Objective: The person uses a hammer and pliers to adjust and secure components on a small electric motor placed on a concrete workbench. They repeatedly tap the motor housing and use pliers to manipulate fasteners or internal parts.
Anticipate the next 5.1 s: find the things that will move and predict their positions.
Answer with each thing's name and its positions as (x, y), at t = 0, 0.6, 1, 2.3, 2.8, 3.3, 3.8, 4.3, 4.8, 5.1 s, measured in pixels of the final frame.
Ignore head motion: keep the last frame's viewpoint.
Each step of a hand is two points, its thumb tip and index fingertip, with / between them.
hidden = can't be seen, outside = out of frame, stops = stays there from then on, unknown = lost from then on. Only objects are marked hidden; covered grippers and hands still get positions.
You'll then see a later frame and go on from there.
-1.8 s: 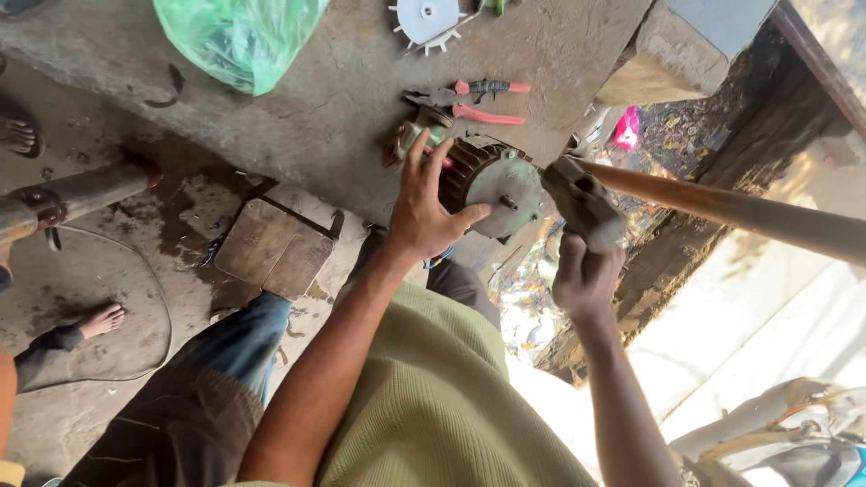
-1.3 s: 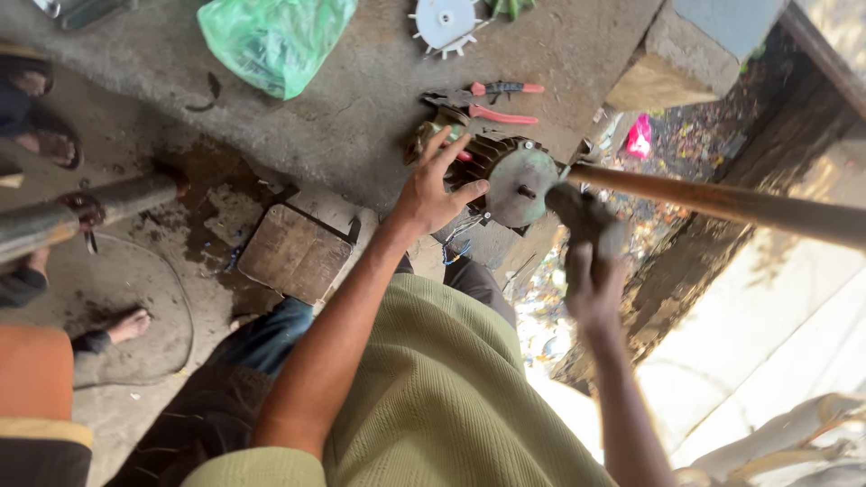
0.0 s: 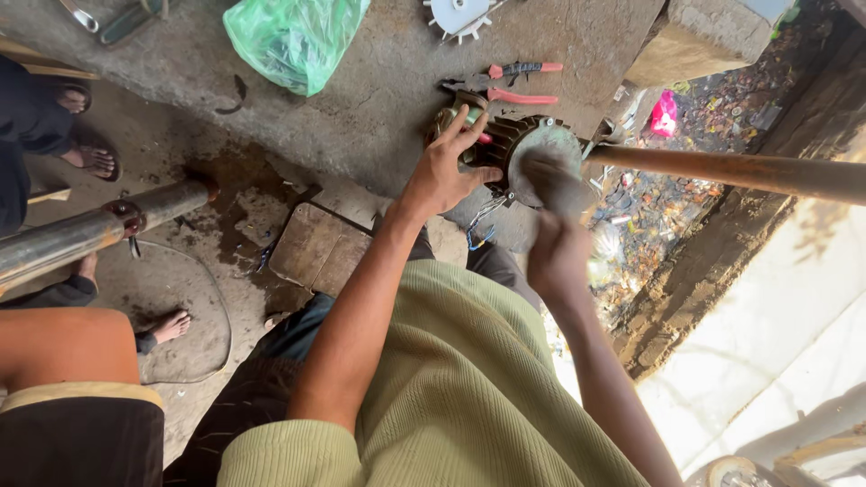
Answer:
small sledge hammer with dark handle: (558, 196) (580, 235) (556, 222) (650, 45) (617, 61) (606, 85) (589, 42) stops
red-handled pliers with black tape: (497, 85) (497, 85) (497, 85) (497, 85) (497, 85) (497, 85) (497, 85) (504, 97) (655, 76) (697, 167)
green electric pump motor: (517, 153) (512, 161) (510, 158) (521, 163) (547, 266) (517, 262) (503, 189) (509, 157) stops
left hand: (502, 181)/(486, 109) (508, 179)/(492, 127) (509, 170)/(492, 129) (550, 221)/(524, 213) (518, 336)/(501, 327) (507, 323)/(476, 302) (515, 245)/(499, 223) (527, 233)/(506, 221) (504, 217)/(508, 202) (506, 200)/(503, 197)
right hand: (552, 208)/(552, 204) (574, 250)/(562, 251) (548, 238)/(548, 249) (644, 48)/(653, 43) (605, 67)/(624, 68) (599, 88)/(612, 85) (570, 60)/(583, 48) (536, 91)/(540, 79) (682, 117)/(683, 108) (709, 218)/(689, 211)

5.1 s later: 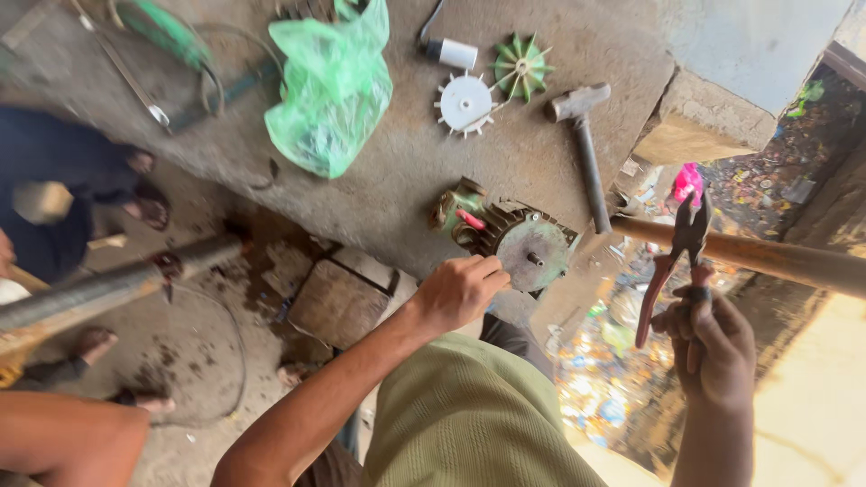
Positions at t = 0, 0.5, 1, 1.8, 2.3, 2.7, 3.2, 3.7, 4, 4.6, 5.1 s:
red-handled pliers with black tape: (683, 260) (695, 301) (691, 293) (716, 226) (659, 215) (610, 204) (589, 209) (604, 232) (626, 220) (600, 215) (598, 225)
green electric pump motor: (511, 238) (514, 245) (510, 241) (513, 212) (479, 199) (523, 232) (519, 231) (523, 233) stops
left hand: (502, 278)/(499, 275) (523, 225)/(512, 218) (515, 211)/(517, 205) (517, 198)/(510, 195) (541, 203)/(535, 192) (539, 232)/(533, 204) (541, 229)/(537, 201) (546, 228)/(542, 202) stops
right hand: (702, 308)/(684, 298) (676, 352)/(681, 318) (665, 335)/(675, 307) (640, 235)/(644, 191) (649, 203)/(598, 180) (680, 240)/(594, 231) (671, 239)/(617, 217) (627, 261)/(634, 255) (666, 262)/(650, 237) (671, 247)/(633, 225) (621, 262)/(623, 252)

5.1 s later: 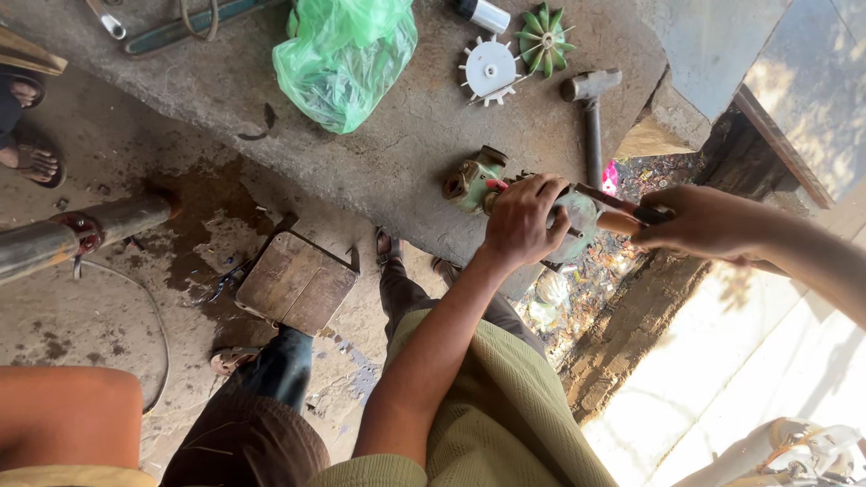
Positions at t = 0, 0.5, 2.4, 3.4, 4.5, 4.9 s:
red-handled pliers with black tape: (629, 207) (634, 201) hidden (569, 296) (569, 269) (557, 283)
left hand: (564, 207)/(559, 182) (561, 208)/(556, 182) (575, 200)/(570, 169) (533, 206)/(531, 183) (534, 199)/(518, 177) (535, 201)/(519, 180)
right hand: (637, 243)/(632, 234) (682, 234)/(658, 214) outside (599, 317)/(571, 299) (603, 268)/(573, 276) (582, 306)/(561, 309)

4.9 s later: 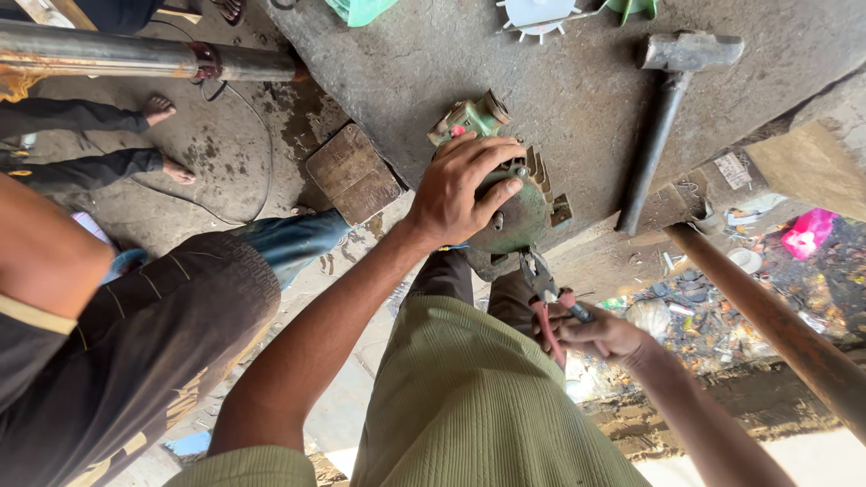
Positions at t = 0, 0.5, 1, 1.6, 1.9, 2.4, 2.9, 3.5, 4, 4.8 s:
red-handled pliers with black tape: (549, 298) (498, 300) (485, 279) (544, 298) (556, 308) (572, 307) (574, 309) (578, 317) (515, 322) (510, 301)
right hand: (558, 336)/(539, 326) (489, 341)/(468, 321) (452, 313)/(441, 262) (549, 334)/(518, 316) (570, 346)/(541, 329) (593, 345)/(555, 338) (602, 347)/(560, 335) (598, 356)/(583, 343) (502, 358)/(493, 356) (502, 335)/(457, 309)

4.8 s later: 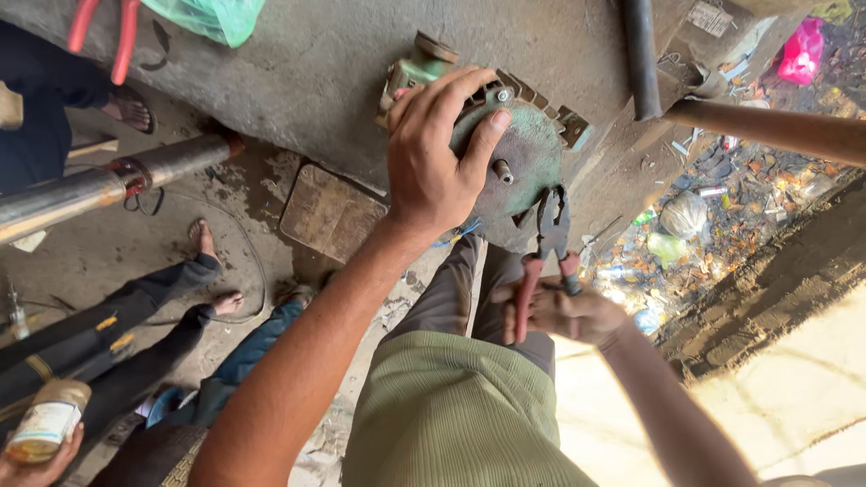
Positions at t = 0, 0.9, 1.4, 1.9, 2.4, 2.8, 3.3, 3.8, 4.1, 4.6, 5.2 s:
red-handled pliers with black tape: (551, 257) (564, 274) (540, 260) (594, 267) (520, 279) (597, 260) (530, 286) (601, 261) (613, 281) (537, 297) (572, 264)
green electric pump motor: (494, 142) (503, 115) (501, 130) (489, 124) (489, 128) (489, 128) (485, 127) (490, 129) (486, 124) (493, 118) (494, 128)
left hand: (503, 113)/(486, 69) (527, 106)/(501, 67) (507, 103)/(489, 65) (504, 118)/(484, 79) (501, 120)/(484, 79) (504, 122)/(483, 80) (504, 122)/(484, 80) (505, 123)/(485, 81) (510, 122)/(488, 82) (520, 115)/(506, 76) (518, 103)/(506, 66)
right hand: (562, 300)/(496, 295) (554, 324)/(533, 330) (550, 313)/(510, 297) (607, 316)/(603, 322) (510, 337)/(476, 326) (625, 309)/(614, 310) (514, 342)/(483, 341) (630, 310)/(616, 313) (634, 327)/(619, 322) (518, 352)/(513, 353) (553, 306)/(550, 290)

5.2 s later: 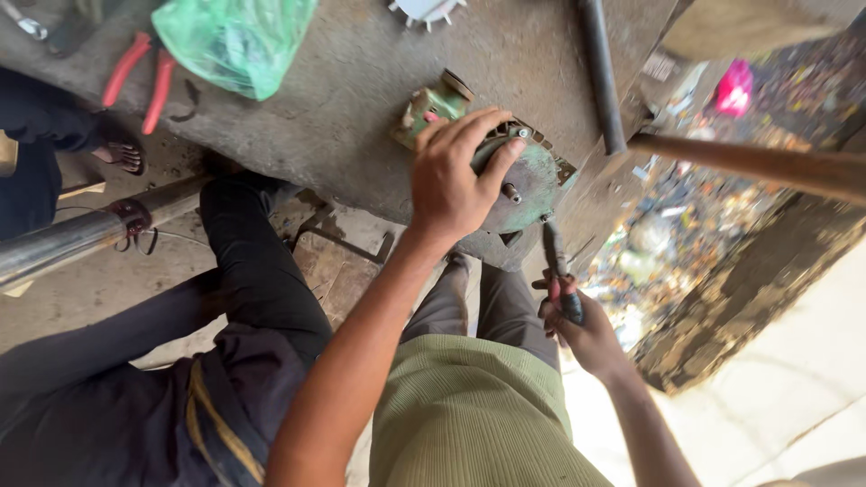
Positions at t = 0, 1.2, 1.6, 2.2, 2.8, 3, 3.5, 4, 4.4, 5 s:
red-handled pliers with black tape: (559, 277) (505, 278) (492, 284) (504, 281) (528, 284) (509, 291) (535, 271) (567, 257) (605, 249) (596, 231)
green electric pump motor: (494, 162) (496, 162) (498, 171) (499, 174) (503, 174) (508, 174) (516, 165) (517, 165) (519, 167) (529, 155)
left hand: (514, 142)/(501, 113) (490, 142)/(469, 111) (489, 149)/(469, 120) (485, 149)/(468, 120) (502, 153)/(482, 118) (503, 154)/(485, 119) (514, 146)/(496, 113) (519, 145)/(490, 107) (522, 141)/(492, 108) (534, 131)/(504, 97)
right hand: (546, 315)/(541, 301) (524, 316)/(483, 287) (496, 327)/(479, 326) (522, 307)/(488, 301) (539, 328)/(529, 330) (507, 332)/(492, 329) (554, 306)/(515, 300) (582, 290)/(563, 283) (632, 262)/(625, 220) (633, 244)/(624, 203)

